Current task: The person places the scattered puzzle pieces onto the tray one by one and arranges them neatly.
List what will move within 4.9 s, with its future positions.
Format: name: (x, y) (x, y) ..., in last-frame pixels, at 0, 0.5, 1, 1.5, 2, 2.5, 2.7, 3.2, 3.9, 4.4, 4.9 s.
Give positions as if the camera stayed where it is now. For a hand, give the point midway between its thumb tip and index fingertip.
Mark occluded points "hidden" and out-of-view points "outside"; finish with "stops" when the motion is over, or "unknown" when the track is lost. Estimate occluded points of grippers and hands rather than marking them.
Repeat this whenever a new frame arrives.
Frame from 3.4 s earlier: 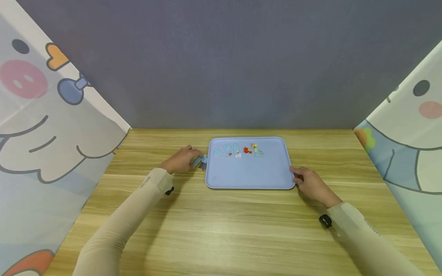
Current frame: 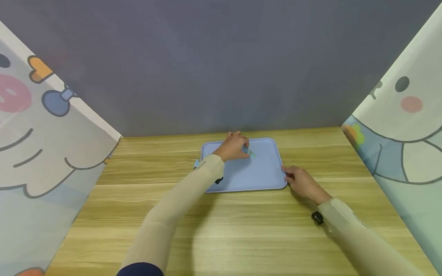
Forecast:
narrow light blue puzzle piece: (245, 150) (258, 151) stops
left hand: (250, 154) (262, 156) (263, 154) (250, 148) (227, 149) (204, 157) (200, 160) (195, 166) (195, 166) (191, 170) (186, 166)

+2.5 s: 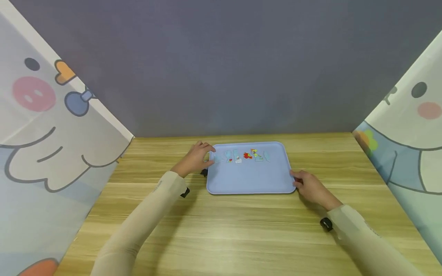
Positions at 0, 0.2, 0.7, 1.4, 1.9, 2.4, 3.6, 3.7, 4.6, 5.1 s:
wide light blue puzzle piece: (206, 165) (206, 165) (206, 165) (205, 170) (203, 173) (199, 169) (215, 169) (217, 169) stops
left hand: (213, 158) (209, 162) (205, 167) (204, 167) (200, 171) (195, 167) (210, 172) (212, 173) (216, 172) (207, 168)

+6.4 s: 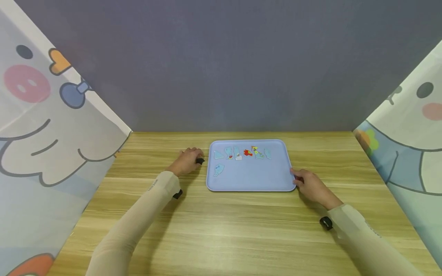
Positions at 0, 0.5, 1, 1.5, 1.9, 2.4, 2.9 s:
black puzzle piece: (200, 160) (201, 160) (208, 156) (225, 161) (234, 170) (234, 169) (237, 167)
left hand: (200, 162) (201, 162) (209, 158) (225, 164) (235, 171) (238, 175) (241, 172)

